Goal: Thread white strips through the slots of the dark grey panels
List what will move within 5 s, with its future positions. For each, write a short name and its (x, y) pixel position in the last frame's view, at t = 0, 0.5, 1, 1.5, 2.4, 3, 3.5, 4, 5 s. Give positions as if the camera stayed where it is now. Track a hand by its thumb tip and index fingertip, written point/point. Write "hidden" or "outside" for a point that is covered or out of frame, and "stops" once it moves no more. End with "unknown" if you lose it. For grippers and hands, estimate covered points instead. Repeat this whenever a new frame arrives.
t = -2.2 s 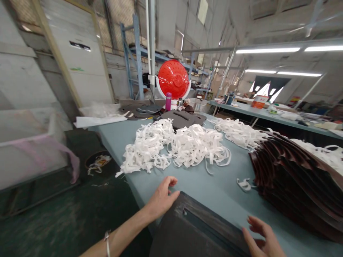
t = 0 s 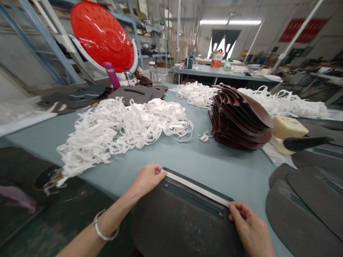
dark grey slotted panel: (185, 223) (185, 223) (185, 223) (185, 223) (185, 223) (181, 218) (174, 214) (168, 196) (180, 210)
white strip: (197, 188) (197, 187) (195, 186) (193, 185) (197, 185) (191, 185) (181, 178) (177, 173) (187, 175)
left hand: (165, 172)/(163, 176) (166, 171)/(163, 175) (167, 172)/(162, 176) (175, 190)/(180, 180) (161, 175)/(167, 163) (161, 176)/(168, 166) (166, 178)/(173, 171) (147, 172)/(151, 175) (109, 160)/(105, 150)
right hand: (230, 204)/(229, 212) (231, 201)/(231, 211) (234, 203)/(232, 210) (224, 202)/(217, 192) (170, 171)/(163, 167) (228, 205)/(217, 197) (190, 185)/(182, 177) (196, 177)/(195, 175) (179, 181)/(181, 185)

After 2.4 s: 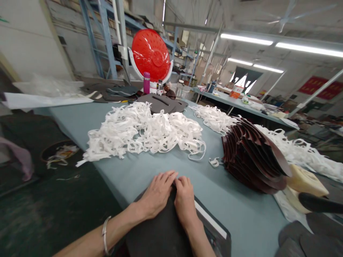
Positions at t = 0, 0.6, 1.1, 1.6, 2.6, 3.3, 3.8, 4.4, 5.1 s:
dark grey slotted panel: (171, 232) (176, 245) (171, 237) (169, 214) (181, 234) stops
white strip: (204, 213) (196, 209) (187, 198) (186, 191) (192, 195) stops
white strip: hidden hidden hidden hidden (169, 190) (192, 223) (189, 212) stops
left hand: (169, 189)/(178, 178) (169, 189)/(177, 181) (173, 193)/(181, 188) (158, 181)/(160, 185) (126, 158)/(127, 147) (169, 201)/(167, 206) (161, 193)/(161, 197) (162, 193)/(161, 197) (166, 223)/(176, 204)
right hand: (178, 187)/(171, 180) (231, 248)/(220, 234) (194, 210)/(187, 198) (200, 203)/(200, 199) (187, 201)/(186, 206) (224, 242)/(219, 245) (218, 231)/(216, 238) (218, 228)/(217, 238) (223, 232)/(219, 238)

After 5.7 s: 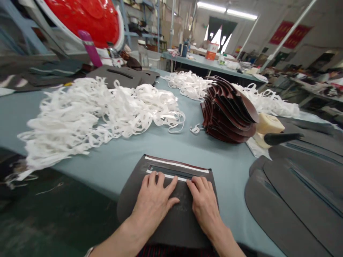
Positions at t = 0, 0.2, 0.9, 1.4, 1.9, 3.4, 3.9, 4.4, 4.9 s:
dark grey slotted panel: (171, 200) (171, 200) (171, 200) (171, 200) (156, 199) (162, 162) (170, 172) stops
white strip: (169, 176) (171, 179) (157, 167) (172, 179) (164, 173) hidden hidden (169, 176) (169, 176)
white strip: hidden hidden hidden hidden hidden hidden (87, 124) (129, 158) (138, 161)
left hand: (174, 197)/(176, 177) (159, 182)/(162, 172) (138, 163)/(136, 156) (138, 167)/(145, 158) (139, 168)/(146, 162) (102, 144)/(106, 135) (83, 140)/(80, 128) (108, 147)/(118, 138) (96, 142)/(100, 139)
right hand: (196, 189)/(187, 184) (188, 187)/(182, 191) (172, 176)/(174, 177) (148, 163)/(143, 162) (187, 195)/(179, 187) (129, 172)/(123, 174) (95, 128)/(90, 132) (140, 161)/(140, 166) (160, 156)/(157, 157)

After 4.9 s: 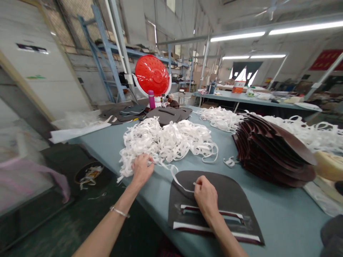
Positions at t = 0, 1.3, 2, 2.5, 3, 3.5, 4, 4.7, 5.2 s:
white strip: (181, 186) (229, 217) (236, 255) outside (210, 225) (206, 217) (206, 218) stops
left hand: (153, 163)/(155, 161) (222, 217)/(225, 213) outside outside (186, 210)/(186, 215) (177, 201)/(177, 204) (176, 201)/(176, 204) (183, 213)/(187, 205) (188, 230)/(192, 207)
right hand: (199, 185)/(197, 185) (233, 215)/(234, 213) (247, 247)/(251, 243) outside (238, 240)/(236, 245) (237, 238)/(238, 246) (236, 236)/(238, 246) (240, 233)/(244, 247) (243, 237)/(245, 246)

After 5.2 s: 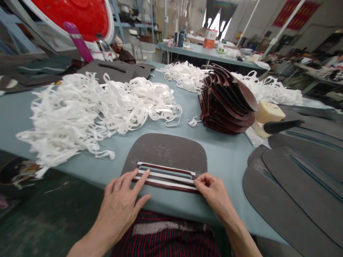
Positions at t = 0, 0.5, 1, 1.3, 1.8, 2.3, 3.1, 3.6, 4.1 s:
dark grey slotted panel: (166, 161) (166, 161) (166, 161) (166, 161) (166, 161) (166, 161) (166, 161) (155, 161) (157, 157)
white strip: (166, 176) (166, 177) (155, 165) (158, 166) (150, 167) (144, 165) (135, 162) (143, 166) (156, 172)
left hand: (146, 192)/(149, 172) (146, 190)/(151, 172) (143, 175)/(148, 162) (152, 178)/(157, 166) (125, 167)/(124, 162) (126, 168)/(123, 162) (126, 169)/(125, 164) (127, 167)/(132, 157) (131, 167)/(136, 162)
right hand: (195, 181)/(197, 186) (196, 182)/(196, 187) (180, 177)/(173, 173) (175, 170)/(170, 172) (176, 165)/(176, 170) (162, 161)/(162, 166) (144, 160)/(140, 162) (161, 175)/(154, 171) (181, 184)/(177, 184)

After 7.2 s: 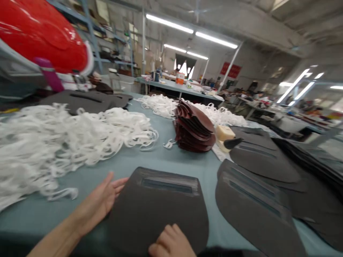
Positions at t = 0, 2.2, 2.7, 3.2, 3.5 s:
dark grey slotted panel: (161, 211) (134, 201) (137, 230) stops
white strip: hidden hidden (145, 154) (162, 192) (147, 206)
left hand: (121, 176)/(135, 180) (108, 188)/(107, 175) (139, 157)/(153, 146) (161, 174)/(162, 176) (123, 205)/(121, 214)
right hand: (148, 255)/(154, 248) (179, 180)/(182, 172) (142, 146)/(147, 151) (157, 180)/(160, 186) (171, 203)/(170, 211)

